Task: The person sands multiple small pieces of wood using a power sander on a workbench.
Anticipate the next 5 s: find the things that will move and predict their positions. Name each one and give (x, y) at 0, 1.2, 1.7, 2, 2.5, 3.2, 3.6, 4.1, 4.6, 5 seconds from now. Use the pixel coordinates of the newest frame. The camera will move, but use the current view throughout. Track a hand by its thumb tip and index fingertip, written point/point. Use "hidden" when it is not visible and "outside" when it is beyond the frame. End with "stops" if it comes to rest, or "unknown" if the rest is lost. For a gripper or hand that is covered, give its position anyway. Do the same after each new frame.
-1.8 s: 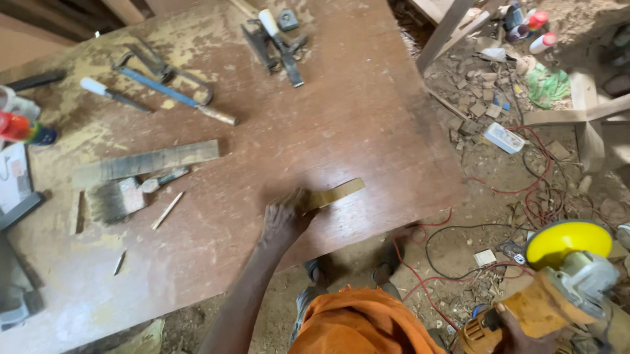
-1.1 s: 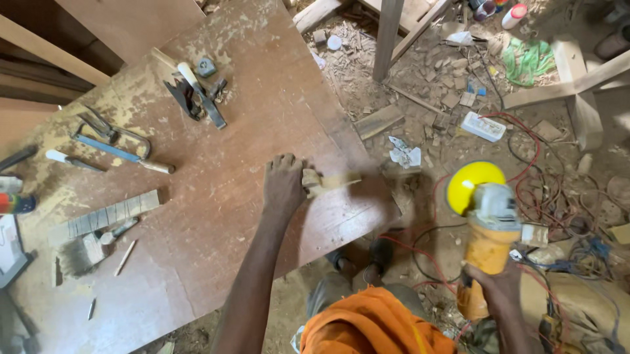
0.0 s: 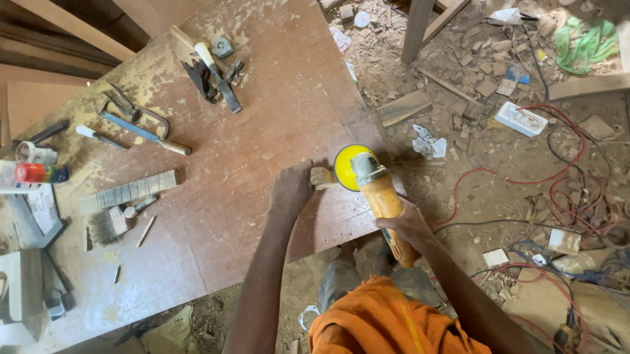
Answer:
orange power sander with yellow disc: (380, 197) (386, 199) (385, 201) (393, 201) (396, 200) (384, 205) (397, 204) (382, 200) (397, 196) (391, 199)
right hand: (378, 223)/(380, 207) (383, 224)/(386, 209) (383, 225)/(385, 211) (388, 225)/(397, 209) (389, 227)/(394, 210) (381, 231)/(384, 216) (393, 231)/(411, 207) (380, 224)/(384, 210) (391, 222)/(411, 203) (387, 223)/(397, 208)

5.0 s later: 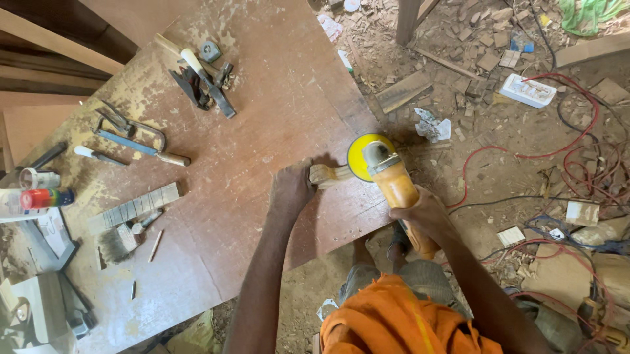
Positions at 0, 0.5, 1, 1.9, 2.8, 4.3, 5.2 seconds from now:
orange power sander with yellow disc: (396, 188) (394, 186) (416, 185) (421, 184) (419, 187) (404, 183) (417, 184)
right hand: (393, 214)/(402, 196) (391, 213)/(401, 194) (410, 212)/(424, 198) (418, 209)/(424, 193) (414, 213)/(423, 194) (400, 213)/(417, 191) (412, 210)/(417, 194)

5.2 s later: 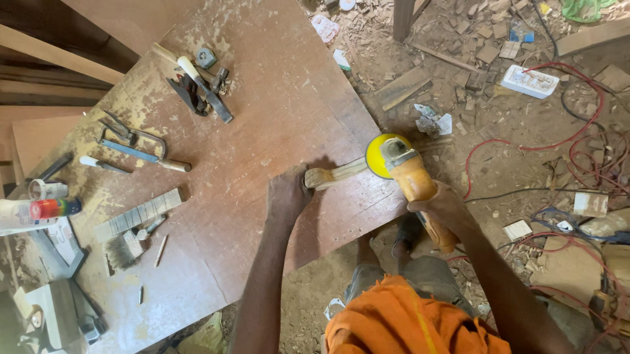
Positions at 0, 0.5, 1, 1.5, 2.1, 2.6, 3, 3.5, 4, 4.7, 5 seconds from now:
orange power sander with yellow disc: (414, 181) (426, 190) (392, 189) (416, 176) (412, 185) (411, 175) (429, 167) (391, 188) (394, 180) (426, 170) (400, 177)
curved light wooden piece: (337, 174) (317, 180) (308, 186) (309, 185) (309, 186) (307, 187) (309, 182) stops
left hand: (312, 181)/(306, 175) (288, 200)/(276, 194) (285, 204)/(272, 198) (286, 206)/(272, 201) (283, 208)/(270, 199) (281, 209)/(269, 199) (279, 207)/(268, 194) stops
right hand: (410, 207)/(415, 191) (424, 221)/(431, 203) (393, 220)/(396, 196) (414, 203)/(419, 181) (409, 216)/(415, 196) (408, 202)/(411, 181) (427, 193)/(437, 181) (395, 222)/(405, 193) (399, 212)/(414, 190) (423, 197)/(430, 188) (402, 208)/(405, 188)

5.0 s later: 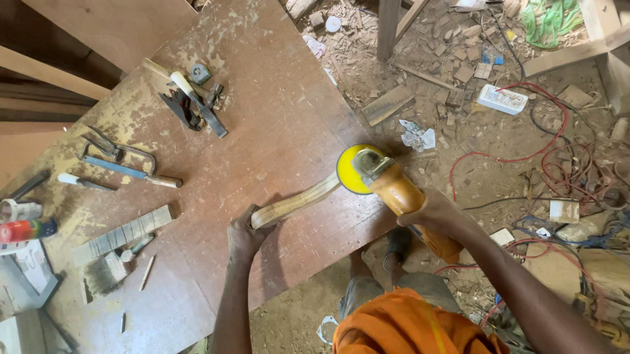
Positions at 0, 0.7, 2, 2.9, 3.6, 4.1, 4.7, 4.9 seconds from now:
orange power sander with yellow disc: (398, 194) (432, 190) (423, 193) (421, 202) (402, 203) (414, 194) (425, 199) (414, 200)
right hand: (401, 223)/(402, 204) (432, 214)/(435, 210) (426, 221)/(431, 208) (427, 231)/(427, 215) (408, 236)/(414, 213) (417, 223)/(421, 203) (429, 224)/(430, 211) (416, 226)/(423, 199)

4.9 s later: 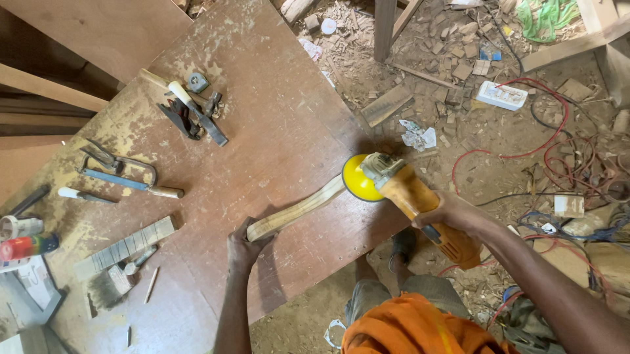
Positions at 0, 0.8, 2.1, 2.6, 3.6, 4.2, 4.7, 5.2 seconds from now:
orange power sander with yellow disc: (411, 198) (466, 235) (521, 251) (473, 230) (354, 221) (399, 214) (367, 224) (363, 224)
curved light wooden piece: (300, 208) (295, 227) (309, 218) (316, 209) (307, 213) (319, 208) (311, 209) (311, 209)
left hand: (275, 233)/(263, 221) (284, 258)/(271, 253) (291, 202)/(272, 188) (290, 229)/(274, 214) (291, 218)/(284, 215) stops
right hand: (413, 224)/(419, 197) (474, 259)/(477, 263) (519, 281)/(517, 276) (472, 259)/(475, 253) (359, 250)/(367, 220) (401, 246)/(412, 223) (371, 253)/(377, 227) (368, 253)/(379, 224)

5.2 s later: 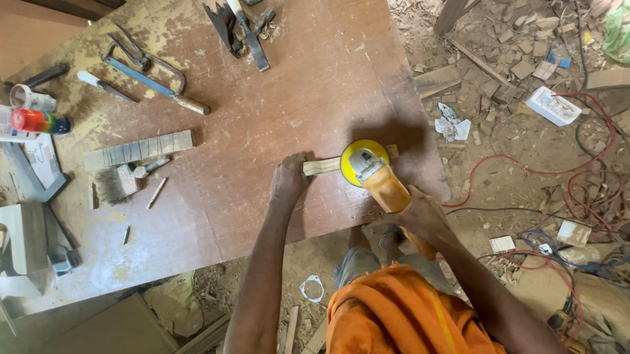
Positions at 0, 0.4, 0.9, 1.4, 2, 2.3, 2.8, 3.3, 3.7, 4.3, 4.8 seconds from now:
orange power sander with yellow disc: (387, 191) (436, 183) (405, 188) (378, 185) (457, 204) (483, 227) (405, 192) (392, 184) (424, 172) (390, 181) (410, 173)
curved light wooden piece: (336, 163) (351, 160) (346, 161) (328, 165) (352, 159) (349, 162) (348, 164) (342, 164) (351, 160) (341, 165) (349, 163)
left hand: (316, 169)/(309, 162) (318, 169)/(310, 163) (318, 170)/(310, 162) (315, 172)/(306, 163) (323, 182)/(319, 171) (324, 185)/(311, 174) (331, 181)/(324, 167) (326, 178)/(323, 169) (325, 179)/(320, 165) (326, 181)/(322, 166) (326, 184)/(317, 169)
right hand: (385, 220)/(402, 196) (433, 215)/(446, 189) (399, 218)/(411, 194) (379, 214)/(390, 190) (445, 235)/(460, 216) (470, 251)/(487, 235) (401, 220)/(414, 199) (390, 214)/(405, 185) (423, 203)/(437, 180) (389, 211)/(403, 187) (407, 206)/(425, 176)

